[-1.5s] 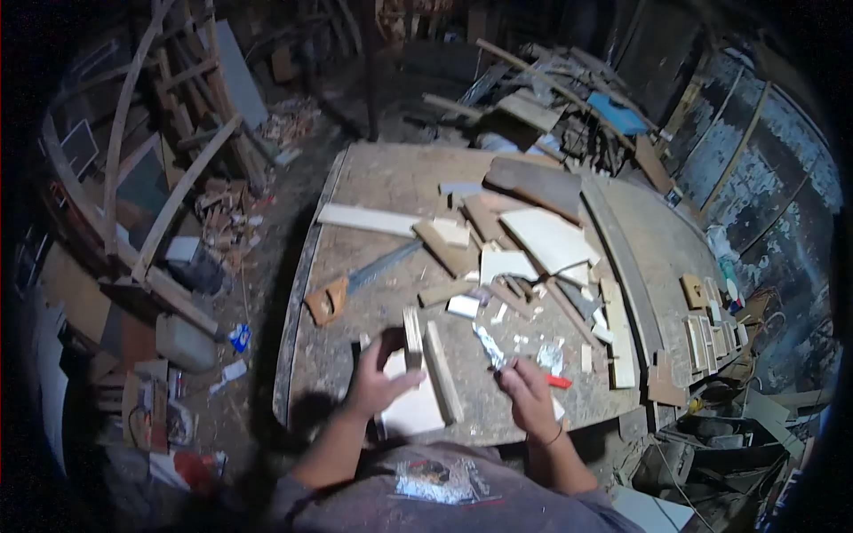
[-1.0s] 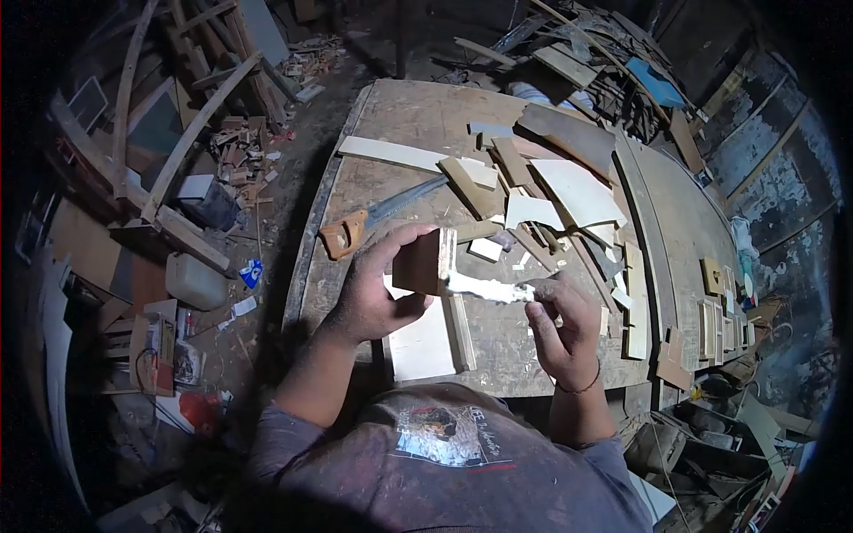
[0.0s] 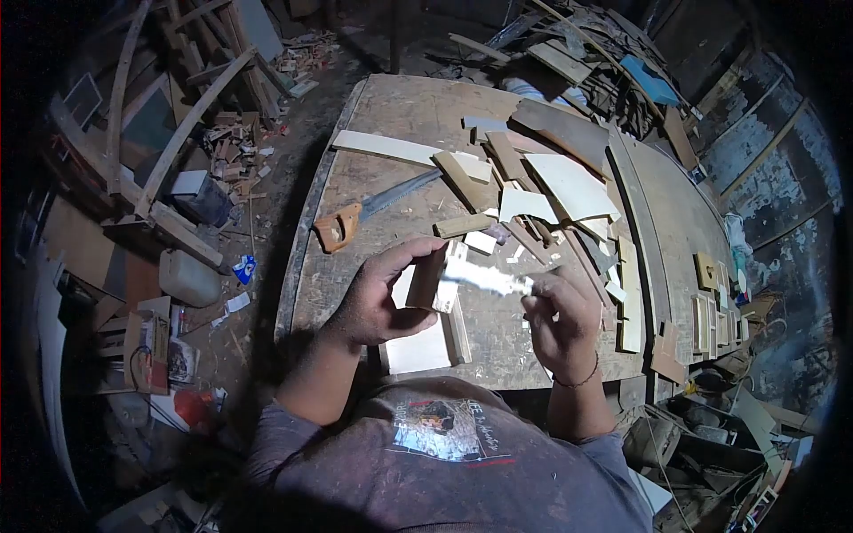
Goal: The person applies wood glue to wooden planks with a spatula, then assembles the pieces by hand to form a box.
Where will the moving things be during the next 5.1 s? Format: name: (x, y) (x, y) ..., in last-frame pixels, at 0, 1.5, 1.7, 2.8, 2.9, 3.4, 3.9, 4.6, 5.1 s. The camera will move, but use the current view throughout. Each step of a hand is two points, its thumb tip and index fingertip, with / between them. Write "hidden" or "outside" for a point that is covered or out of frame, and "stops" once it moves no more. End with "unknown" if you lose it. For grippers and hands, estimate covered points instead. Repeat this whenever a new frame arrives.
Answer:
glue-coated spatula: (496, 280) (487, 315) (501, 276) (484, 293) (504, 274) (540, 302) (498, 320) (505, 325) (508, 319)
short plywood plank: (435, 277) (445, 293) (443, 296) (439, 287) (437, 285) (413, 244) (457, 276) stops
left hand: (436, 320)/(438, 246) (452, 324)/(460, 275) (439, 325)/(457, 271) (434, 323)/(447, 262) (433, 319)/(443, 258) (372, 229)/(408, 219) (413, 252)/(455, 251) stops
right hand: (526, 296)/(529, 285) (529, 313)/(526, 316) (535, 300)/(532, 300) (518, 308)/(518, 307) (533, 299)/(531, 299) (554, 320)/(543, 324) (526, 329)/(533, 318) (536, 334)/(538, 330) (533, 332)/(542, 320)

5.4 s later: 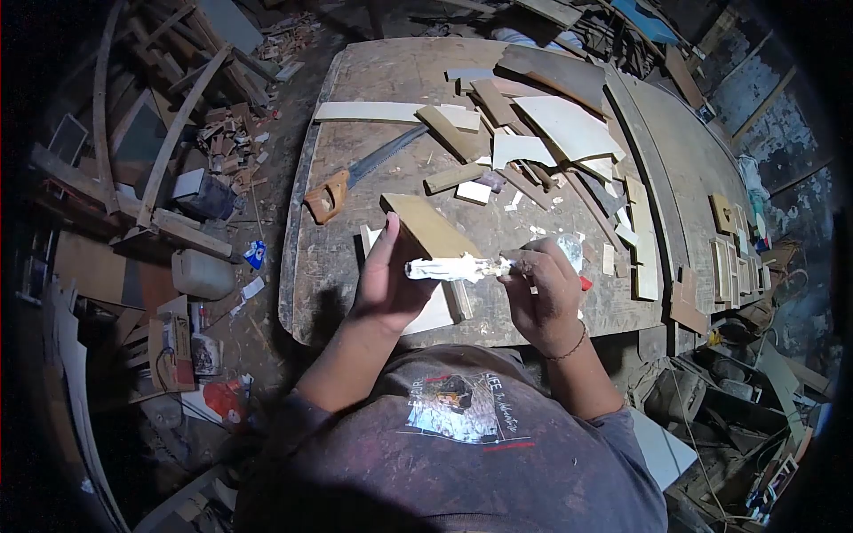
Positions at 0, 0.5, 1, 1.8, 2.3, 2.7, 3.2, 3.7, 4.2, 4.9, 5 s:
glue-coated spatula: (462, 269) (470, 271) (446, 293) (583, 249) (571, 242) (579, 240) (592, 234) (614, 210) (567, 239) (467, 233) (471, 227)
short plywood plank: (429, 231) (409, 226) (406, 211) (418, 246) (436, 251) (440, 254) (442, 248) (481, 209) (476, 191) (388, 197) (385, 195)
left hand: (385, 216)/(422, 208) (350, 216)/(399, 202) (357, 207)/(390, 195) (391, 236)/(407, 227) (411, 245)/(429, 234) (417, 253)/(440, 243) (419, 246)/(441, 233) (456, 198)/(466, 189) (436, 181)/(463, 175) (342, 200)/(371, 188) (341, 195)/(370, 184)
right hand: (502, 278)/(510, 260) (508, 279)/(512, 260) (482, 296)/(486, 286) (593, 256)/(596, 249) (580, 247)/(581, 248) (583, 243)/(586, 240) (596, 235)/(601, 233) (643, 227)/(646, 224) (612, 251)/(610, 248) (531, 263)/(532, 257) (534, 265)/(536, 259)

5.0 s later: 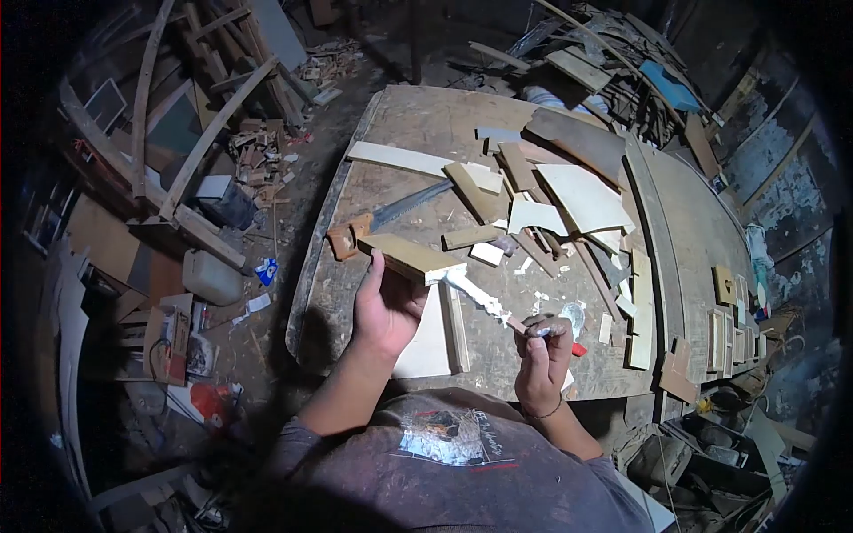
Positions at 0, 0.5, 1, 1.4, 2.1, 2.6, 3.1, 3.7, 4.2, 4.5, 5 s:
glue-coated spatula: (482, 298) (488, 304) (465, 308) (469, 316) (518, 325) (542, 326) (587, 329) (577, 314) (567, 320) stops
short plywood plank: (412, 257) (412, 256) (407, 261) (410, 269) (449, 278) (497, 282) (474, 294) (452, 306) (439, 311) (424, 283) (422, 244)
left hand: (373, 251)/(399, 245) (371, 250)/(400, 246) (365, 259)/(392, 254) (371, 270)/(398, 261) (423, 274)/(448, 270) (477, 272)/(506, 270) (474, 285)/(488, 282) (457, 299)/(465, 296) (463, 315)/(451, 309) (425, 311)/(413, 294) (374, 287)/(369, 286)
right hand: (531, 337)/(534, 332) (527, 354)/(532, 347) (509, 360)/(508, 355) (513, 366)/(515, 363) (563, 368)/(567, 365) (592, 361)/(595, 356) (612, 337)/(618, 331) (583, 309)/(597, 300) (472, 328)/(469, 307) (442, 295)/(448, 285) (429, 249)/(432, 239)

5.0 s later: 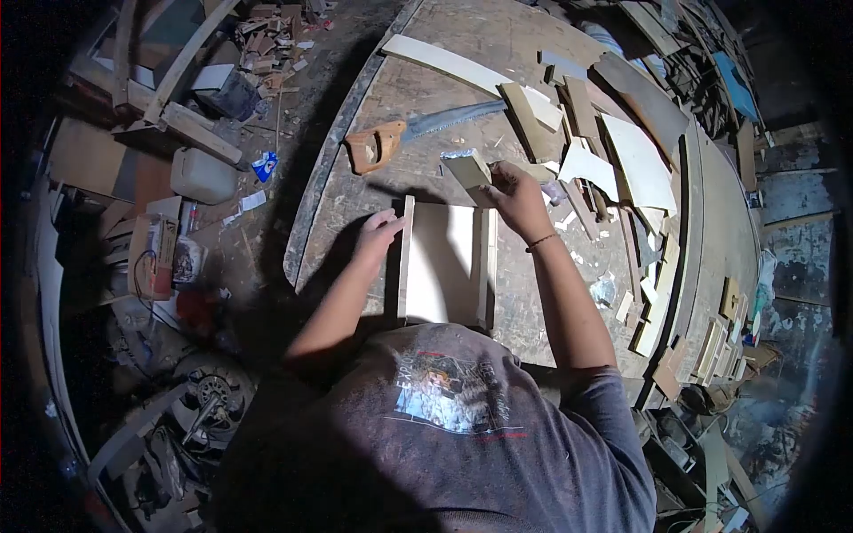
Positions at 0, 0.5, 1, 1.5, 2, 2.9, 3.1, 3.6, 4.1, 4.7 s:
short plywood plank: (471, 177) (447, 186) (438, 196) (435, 202) (433, 203) (435, 205) (440, 204) (450, 206) stops
left hand: (402, 220)/(394, 213) (411, 214)/(401, 206) (410, 216)/(400, 210) (409, 215)/(403, 210) (410, 216)/(401, 212) (409, 216)/(400, 212) (408, 217)/(399, 212) (412, 201)/(405, 200) (404, 207)/(399, 204) (407, 208)/(407, 208)
right hand: (485, 191)/(491, 180) (465, 189)/(465, 182) (455, 196)/(458, 192) (457, 203)/(456, 195) (456, 201)/(452, 197) (452, 206)/(448, 199) (465, 203)/(461, 181) (499, 228)/(500, 226) (491, 231)/(493, 224) (488, 231)/(491, 226)

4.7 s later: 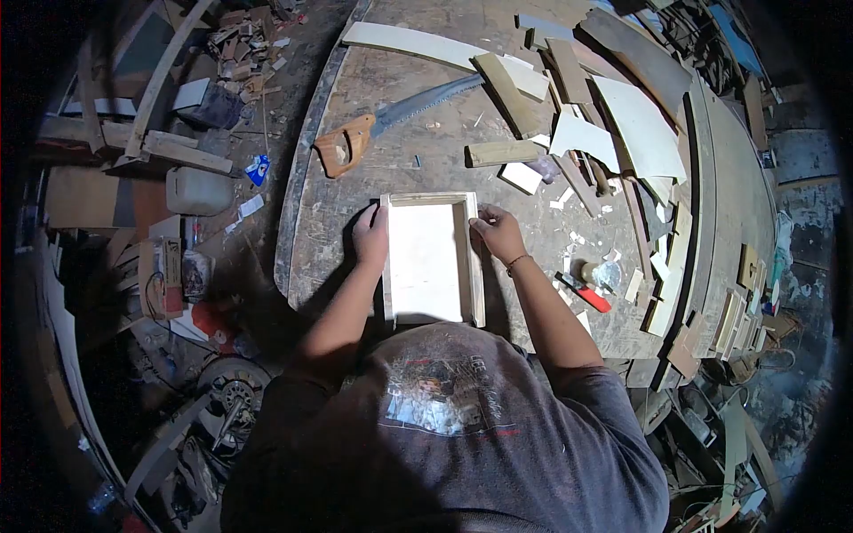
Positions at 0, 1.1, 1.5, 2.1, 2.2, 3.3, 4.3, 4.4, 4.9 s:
left hand: (383, 208)/(385, 207) (385, 279)/(378, 272) (384, 275)/(379, 269) (382, 262)/(373, 251) (382, 253)/(373, 242) (386, 233)/(377, 223) (355, 268)/(337, 246) (356, 271)/(339, 248) (356, 309)/(338, 286)
right hand: (473, 222)/(476, 216) (479, 297)/(480, 292) (475, 296)/(480, 293) (474, 274)/(489, 254) (472, 266)/(489, 247) (469, 246)/(491, 221) (512, 252)/(531, 231) stops

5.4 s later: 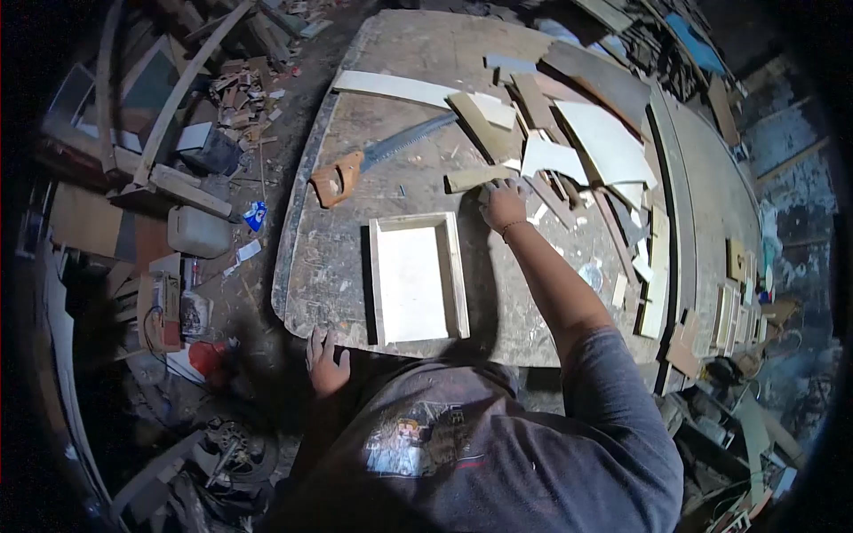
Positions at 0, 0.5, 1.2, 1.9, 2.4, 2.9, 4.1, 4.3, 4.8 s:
short plywood plank: (477, 179) (458, 164) (421, 309) (409, 339) (407, 340) (408, 304) (543, 285) (548, 274) (548, 268)
left hand: (345, 355)/(331, 332) (349, 331)/(329, 311) (349, 322)/(339, 310) (363, 332)/(365, 324) (401, 347)/(399, 325) (410, 283)/(425, 278) (572, 289)/(552, 274) (574, 284)/(554, 268) (575, 278)/(557, 264)
right hand: (484, 206)/(486, 184) (462, 176)/(466, 154) (418, 314)/(418, 307) (412, 350)/(402, 337) (411, 351)/(413, 331) (600, 311)/(617, 295) (608, 286)/(607, 283) stops

